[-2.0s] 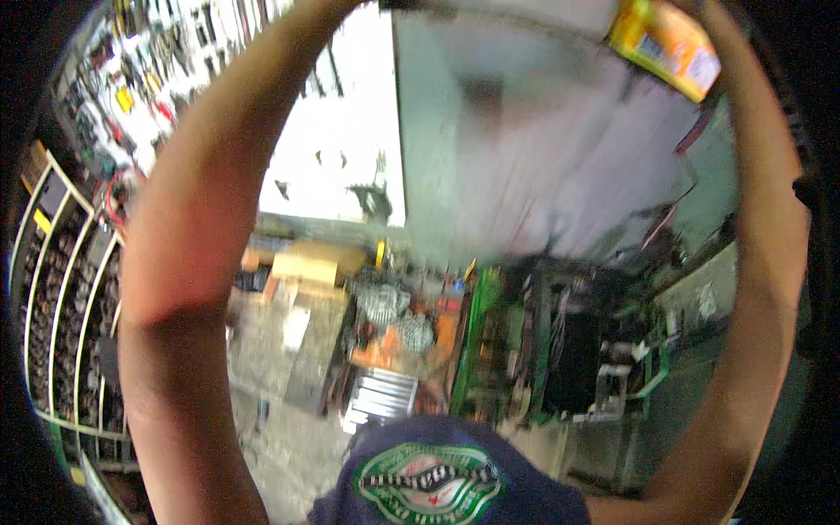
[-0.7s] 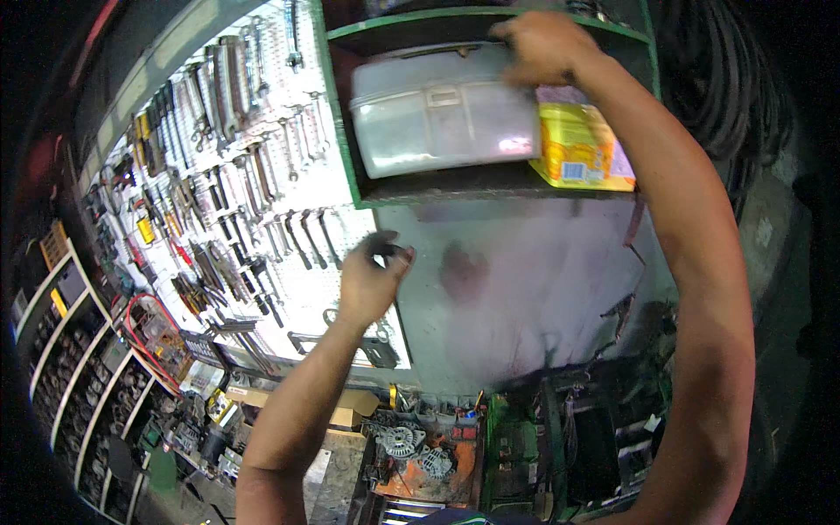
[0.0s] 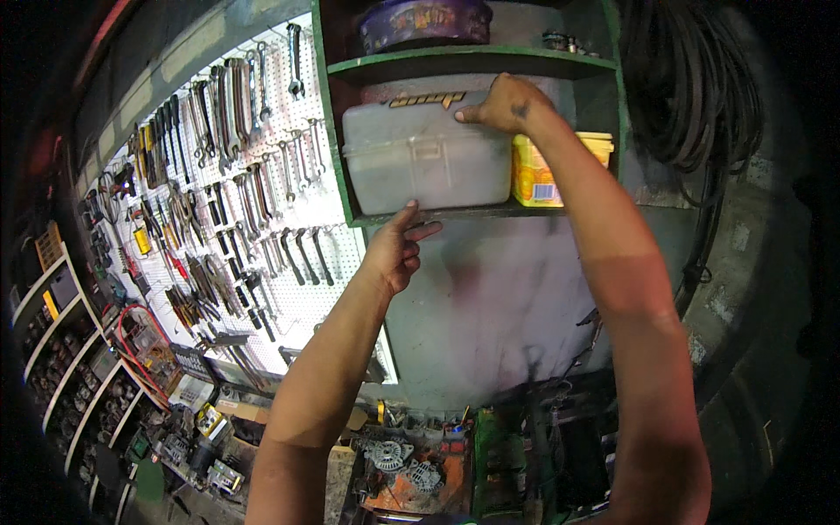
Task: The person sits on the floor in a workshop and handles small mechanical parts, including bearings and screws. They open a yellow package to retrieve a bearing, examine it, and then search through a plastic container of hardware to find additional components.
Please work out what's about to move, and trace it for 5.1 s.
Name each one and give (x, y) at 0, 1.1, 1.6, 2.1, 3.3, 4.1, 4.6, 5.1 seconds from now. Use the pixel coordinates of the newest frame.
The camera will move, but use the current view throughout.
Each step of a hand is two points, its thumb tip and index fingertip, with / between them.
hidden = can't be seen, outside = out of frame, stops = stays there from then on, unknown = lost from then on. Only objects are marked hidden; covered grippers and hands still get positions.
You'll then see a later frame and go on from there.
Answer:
translucent plastic hardware box: (428, 148) (429, 154) (449, 153) (449, 159) (430, 226) (306, 511) (315, 516) (318, 509)
yellow plastic tub: (556, 172) (556, 172) (556, 172) (556, 168) (573, 187) hidden hidden hidden
left hand: (414, 200)/(426, 211) (370, 184)/(341, 178) (408, 166)/(395, 94) (419, 152)/(449, 83) (383, 248)/(445, 162) outside/(284, 497) outside/(300, 506) (293, 488)/(290, 472)
right hand: (454, 120)/(489, 103) (477, 198)/(495, 183) (511, 147)/(524, 121) (524, 135)/(528, 123) (518, 257)/(459, 266) (357, 504)/(352, 515) (364, 503)/(364, 513) (372, 505)/(376, 513)

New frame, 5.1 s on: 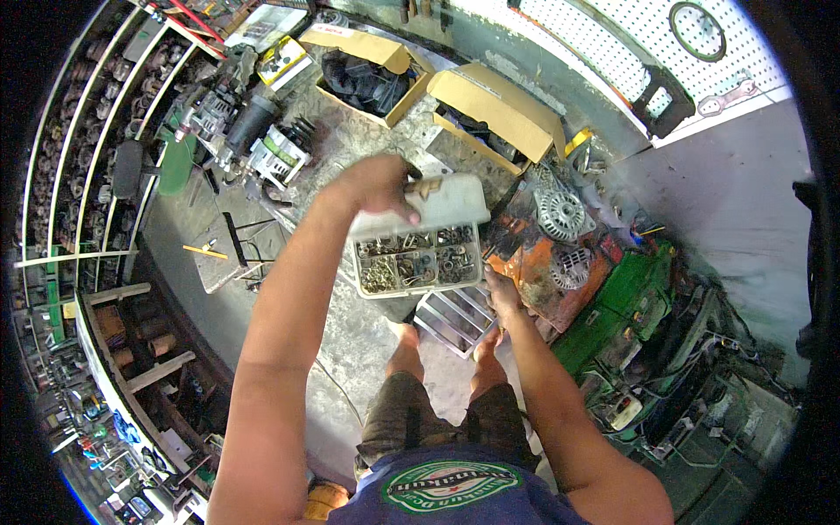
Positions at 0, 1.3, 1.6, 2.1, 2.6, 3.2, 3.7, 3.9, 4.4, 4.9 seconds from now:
left hand: (412, 223)/(414, 183) (343, 303)/(346, 299) (358, 339)/(360, 334) (348, 244)/(342, 235) stops
right hand: (488, 265)/(479, 272) (496, 284)/(498, 285) (495, 275)/(498, 270) (446, 249)/(442, 240) (393, 252)/(390, 243) (398, 255)/(384, 249) (398, 257)/(384, 249) (404, 255)/(391, 247) (417, 241)/(407, 229) (394, 245)/(381, 235)

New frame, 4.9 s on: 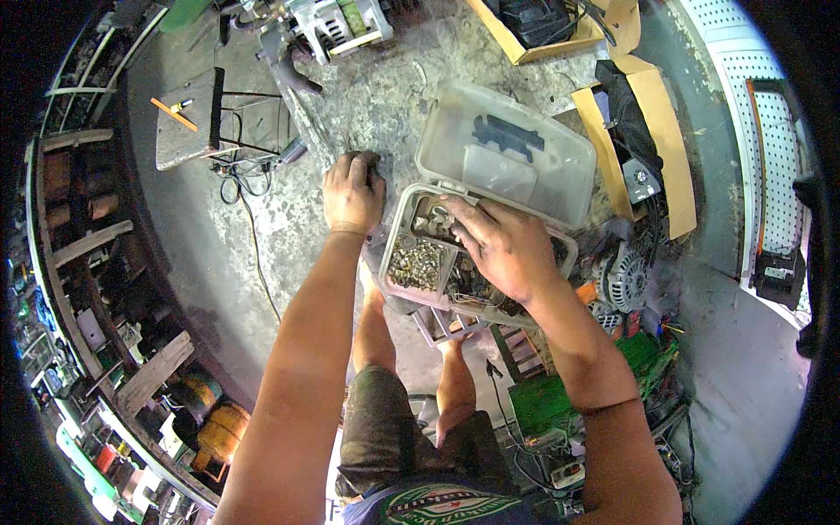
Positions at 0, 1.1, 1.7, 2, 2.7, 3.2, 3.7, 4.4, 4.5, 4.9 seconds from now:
small metal clip: hidden hidden (529, 275) (499, 243) hidden hidden hidden hidden hidden hidden
left hand: (372, 174)/(371, 157) (369, 170)/(366, 148) (365, 169)/(361, 148) (362, 166)/(358, 146) (350, 159)/(348, 142) (342, 154)/(341, 137) (347, 159)/(347, 140) (345, 158)/(342, 138) (346, 159)/(345, 140) (350, 158)/(349, 139)
right hand: (463, 232)/(453, 210) (492, 312)/(496, 303) (539, 290)/(542, 281) (517, 250)/(522, 235) (504, 334)/(517, 279) (523, 346)/(526, 299) (512, 332)/(517, 280) (517, 330)/(518, 289) (520, 334)/(521, 298) (508, 339)/(509, 290)

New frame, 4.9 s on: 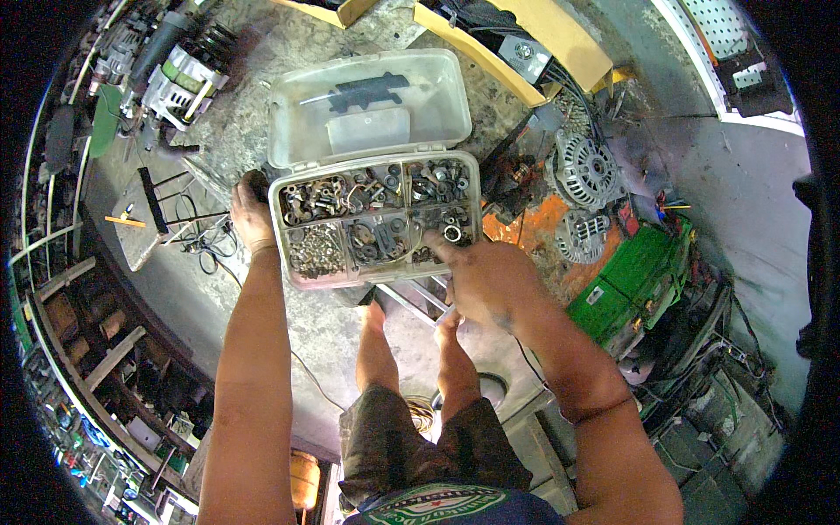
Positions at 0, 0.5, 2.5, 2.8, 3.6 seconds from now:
right hand: (458, 291)/(439, 239) (465, 300)/(443, 246) (398, 261)/(389, 233) (421, 243)/(426, 219) (395, 267)/(379, 246)

